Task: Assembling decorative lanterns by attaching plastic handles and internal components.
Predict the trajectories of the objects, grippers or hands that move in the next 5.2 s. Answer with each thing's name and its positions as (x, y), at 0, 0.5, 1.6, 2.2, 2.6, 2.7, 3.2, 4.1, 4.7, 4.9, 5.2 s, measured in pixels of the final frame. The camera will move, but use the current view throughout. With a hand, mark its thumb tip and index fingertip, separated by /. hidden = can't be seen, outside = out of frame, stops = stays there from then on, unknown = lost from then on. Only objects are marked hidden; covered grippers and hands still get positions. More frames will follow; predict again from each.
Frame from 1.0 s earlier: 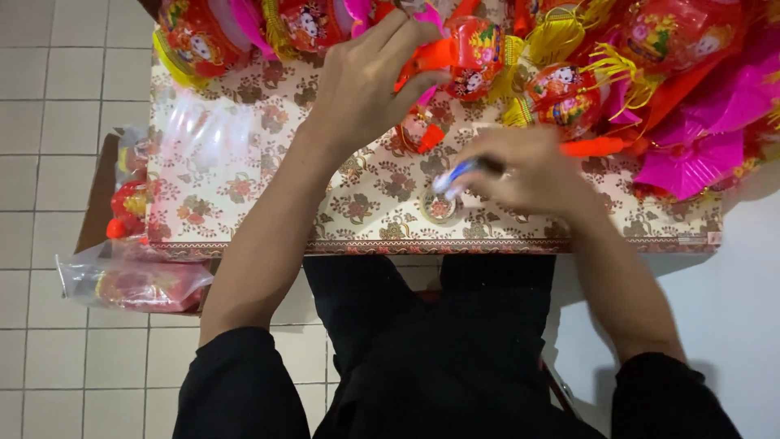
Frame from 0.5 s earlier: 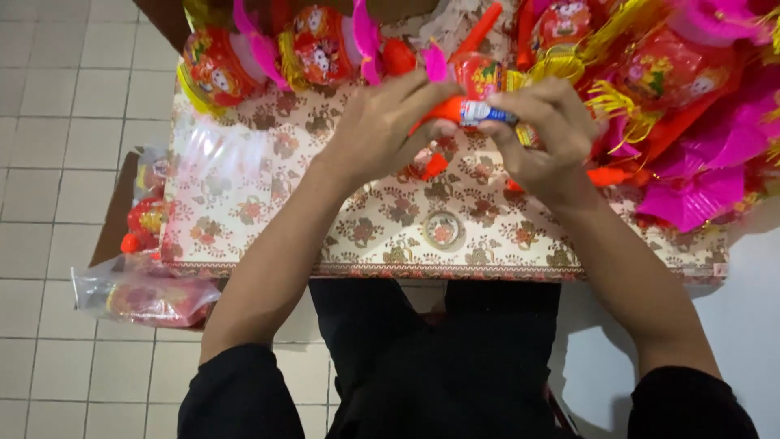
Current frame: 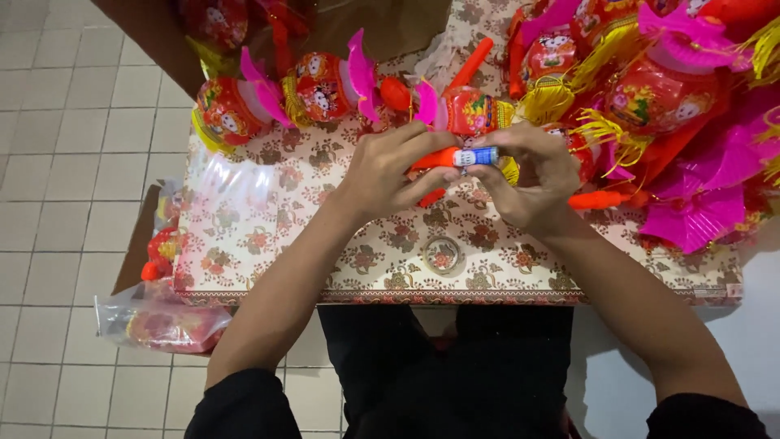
orange plastic tube handle: (429, 160) (434, 161) (386, 136) (455, 156) (451, 150) (451, 148) (454, 171) (453, 160) (458, 151) (449, 165) (458, 167)
blue and white battery: (475, 156) (493, 157) hidden hidden hidden hidden hidden hidden hidden hidden hidden
red lantern with pink top and yellow tassel: (468, 112) (468, 112) (468, 112) (481, 104) (482, 103) (482, 101) (478, 110) (483, 104) stops
left hand: (458, 173)/(461, 144) (462, 178)/(463, 145) (416, 141)/(404, 141) (459, 170)/(464, 178) (465, 164)/(465, 160) (465, 166)/(462, 152) (447, 152)/(457, 190) (465, 167)/(468, 139) (468, 165)/(464, 150) (446, 140)/(467, 158) (469, 181)/(465, 161)
right hand: (469, 167)/(490, 141) (494, 170)/(519, 162) (423, 201)/(421, 190) (478, 136)/(476, 118) (467, 144)/(466, 121) (469, 142)/(467, 118) (467, 166)/(460, 147) (481, 130)/(478, 115) (481, 134)/(489, 118) (483, 123)/(479, 114) (485, 126)/(485, 120)

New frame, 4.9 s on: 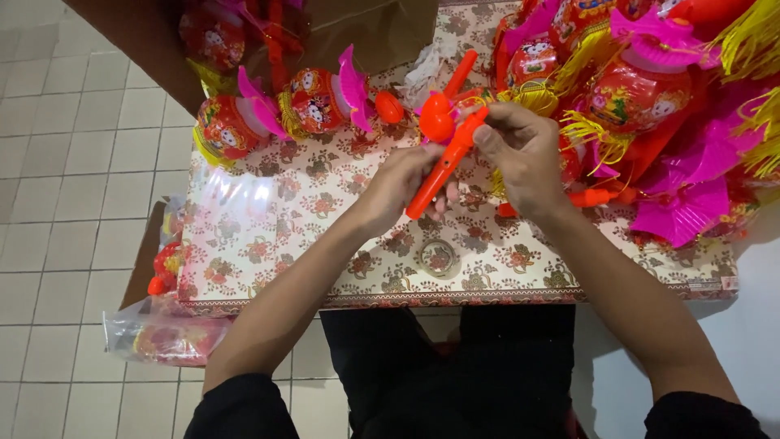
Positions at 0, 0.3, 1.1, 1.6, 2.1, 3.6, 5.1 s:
orange plastic tube handle: (442, 169) (450, 171) (453, 173) (449, 173) (455, 152) (370, 93) (364, 89)
red lantern with pink top and yellow tassel: (469, 106) (472, 106) (471, 105) (469, 106) (480, 111) (472, 130) (482, 139)
left hand: (438, 146)/(460, 163) (461, 184)/(458, 165) (452, 167)/(469, 155) (449, 158)/(468, 157) (453, 167)/(451, 148) (367, 105)/(372, 63) (370, 107)/(393, 92)
right hand: (472, 127)/(469, 119) (474, 130)/(475, 125) (475, 125)/(465, 121) (467, 131)/(466, 127) (473, 135)/(473, 117) (506, 119)/(525, 68) (435, 168)/(525, 91)

